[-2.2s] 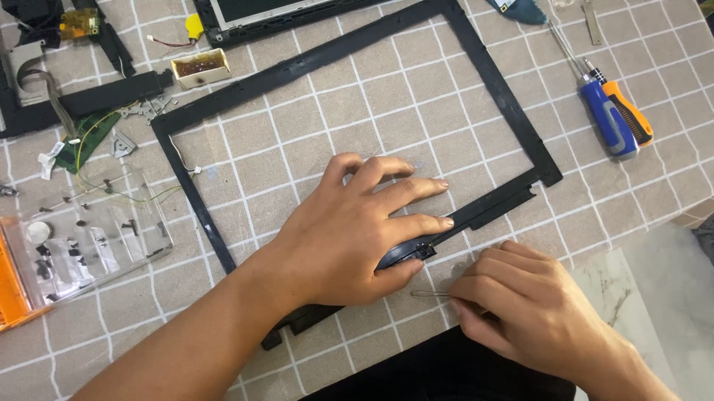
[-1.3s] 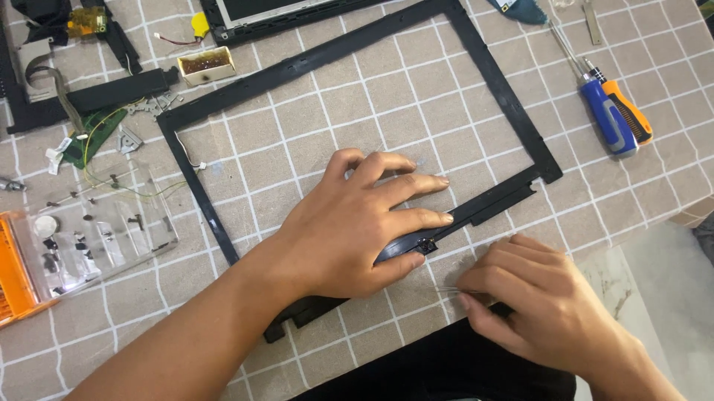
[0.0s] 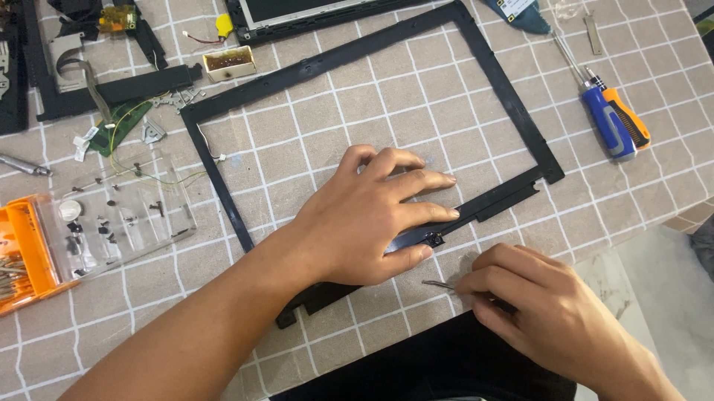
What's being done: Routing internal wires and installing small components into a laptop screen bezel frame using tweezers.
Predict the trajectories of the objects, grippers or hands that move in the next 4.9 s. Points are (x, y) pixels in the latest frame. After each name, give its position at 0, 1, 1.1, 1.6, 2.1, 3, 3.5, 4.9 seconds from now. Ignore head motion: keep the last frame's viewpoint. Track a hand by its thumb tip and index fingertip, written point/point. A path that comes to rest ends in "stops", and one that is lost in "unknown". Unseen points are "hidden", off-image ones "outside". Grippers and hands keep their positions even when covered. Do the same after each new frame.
curved metal tweezers: (464, 291) (470, 292) (469, 290) (488, 282) (468, 216) (414, 289) (417, 288) (478, 233)
left hand: (430, 253)/(456, 214) (425, 218)/(457, 197) (418, 219)/(454, 196) (407, 186)/(446, 171) (376, 163)/(405, 156) (383, 167)/(404, 157) (385, 167)/(404, 158) (420, 201)/(419, 195)
right hand: (466, 296)/(461, 291) (463, 296)/(454, 290) (466, 295)/(456, 292) (470, 279)/(467, 281) (456, 217)/(452, 202) (423, 288)/(411, 284) (431, 287)/(417, 286) (489, 237)/(467, 225)

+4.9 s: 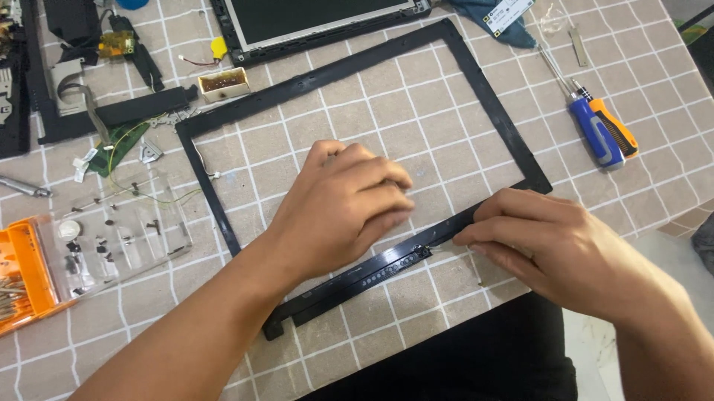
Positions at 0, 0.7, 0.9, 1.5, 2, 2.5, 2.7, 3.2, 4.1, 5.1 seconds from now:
curved metal tweezers: (469, 246) (445, 248) (444, 249) (444, 254) (444, 258) (455, 258) (460, 255) (457, 244) (447, 238) (438, 221)
left hand: (410, 216)/(409, 210) (401, 206)/(386, 206) (407, 223)/(410, 211) (407, 268)/(414, 249) (410, 268)/(421, 246) (417, 254)/(426, 240) (418, 255)/(425, 242) (417, 236)/(418, 232) (383, 166)/(388, 157) (382, 169)/(383, 146)
right hand: (479, 250)/(458, 238) (465, 242)/(467, 245) (465, 246)/(464, 246) (485, 253)/(441, 248) (477, 269)/(455, 256) (472, 265)/(450, 248) (473, 263)/(457, 248) (470, 249)/(459, 240) (465, 237)/(451, 232) (444, 225)/(438, 214)

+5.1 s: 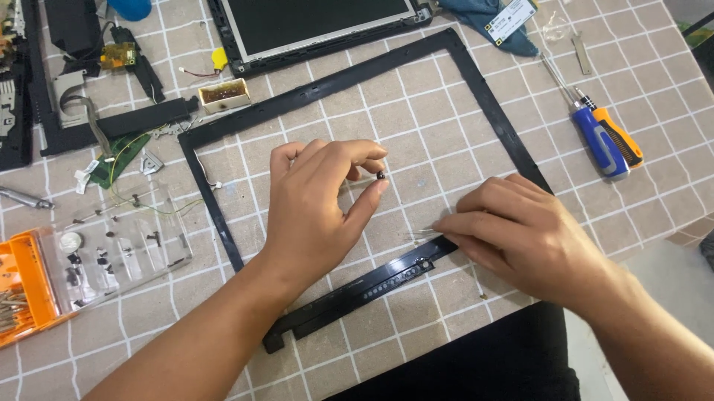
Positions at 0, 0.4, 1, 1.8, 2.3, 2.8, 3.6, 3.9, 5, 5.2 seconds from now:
curved metal tweezers: (440, 232) (444, 237) (441, 220) hidden hidden hidden hidden hidden (500, 184) (510, 174)
tiny black component: (380, 175) (384, 176) (385, 184) (421, 261) (421, 262) hidden hidden hidden (401, 207) (396, 195)
left hand: (382, 180)/(383, 157) (383, 182)/(384, 160) (387, 189)/(389, 162) (416, 267)/(409, 260) (414, 267)/(410, 262) (416, 265)/(393, 256) (415, 267)/(385, 255) (416, 267)/(382, 259) (403, 225)/(411, 205) (394, 204)/(404, 167)
right hand: (446, 237)/(439, 226) (450, 240)/(440, 231) (452, 219)/(439, 212) (452, 243)/(443, 242) (446, 238)/(441, 240) (414, 260)/(437, 258) (415, 258)/(432, 253) (413, 266)/(440, 262) (497, 190)/(490, 183) (505, 180)/(503, 169)

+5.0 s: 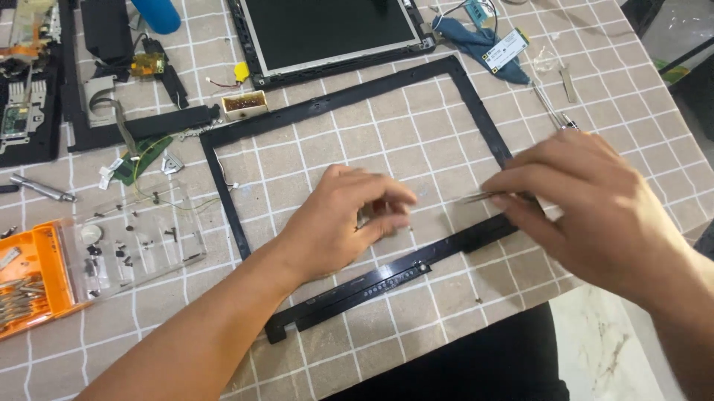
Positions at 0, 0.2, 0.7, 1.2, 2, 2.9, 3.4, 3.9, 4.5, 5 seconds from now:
curved metal tweezers: (496, 195) (505, 187) hidden hidden hidden hidden hidden hidden (420, 153) (420, 153)
tiny black component: (406, 213) (402, 202) (383, 177) (390, 176) (385, 179) (390, 183) stops
left hand: (407, 230)/(415, 211) (399, 210)/(410, 176) (377, 174)/(375, 137) (382, 181)/(375, 143) (380, 182)/(373, 140) (391, 190)/(389, 172) (386, 189)/(382, 180) (389, 191)/(386, 181) (394, 189)/(393, 180) (392, 192)/(395, 179)
right hand: (493, 201)/(487, 194) (500, 193)/(499, 183) (401, 185)/(398, 163) (398, 179)/(389, 169) (391, 185)/(391, 173) (397, 176)/(392, 191) (402, 172)/(391, 196) (395, 181)/(386, 190) (400, 175)/(391, 189) (400, 179)/(395, 190)

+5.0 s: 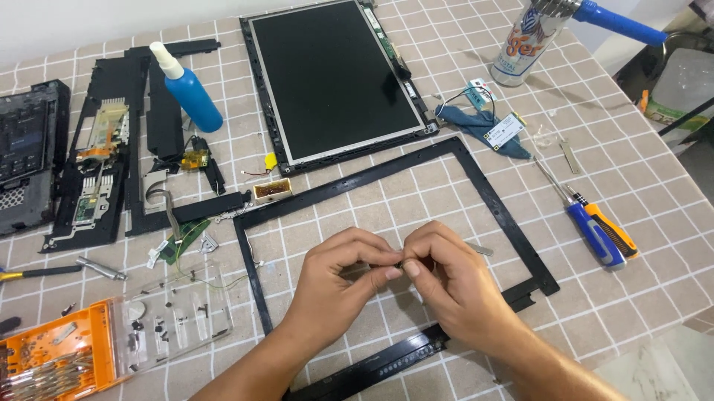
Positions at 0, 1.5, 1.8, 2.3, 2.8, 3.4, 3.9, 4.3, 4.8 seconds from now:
tiny black component: (399, 265) (399, 255) (403, 260) (400, 258) (402, 261) (403, 263) (408, 265) (417, 257) (441, 338)
left hand: (401, 272)/(403, 261) (397, 263)/(397, 257) (400, 268)/(400, 263) (396, 263)/(396, 261) (395, 263)/(398, 265) (398, 267)/(396, 265) (402, 270)/(408, 262) (397, 264)/(403, 266) (425, 344)/(427, 317)
right hand: (407, 261)/(404, 270) (403, 268)/(403, 254) (411, 265)/(406, 266) (412, 252)/(422, 272) (403, 268)/(398, 255) (403, 274)/(404, 262) (401, 273)/(412, 264) (416, 258)/(424, 245) (449, 351)/(440, 335)

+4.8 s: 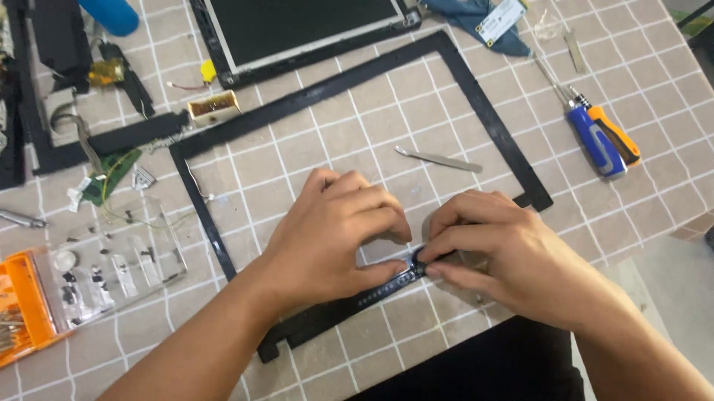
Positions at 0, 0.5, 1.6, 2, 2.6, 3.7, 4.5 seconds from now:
black laptop screen bezel: (357, 187) (357, 187) (357, 187) (357, 187) (357, 187) (357, 187) (419, 203)
left hand: (403, 270)/(405, 243) (407, 274)/(402, 246) (399, 232)/(403, 230) (399, 232)/(403, 233) (400, 233)/(402, 231) (413, 282)/(412, 285) (454, 317)/(452, 313)
right hand: (429, 276)/(420, 260) (447, 272)/(433, 257) (435, 282)/(441, 276) (430, 281)/(424, 271) (429, 281)/(417, 270) (460, 225)/(466, 221) (495, 299)/(502, 302)

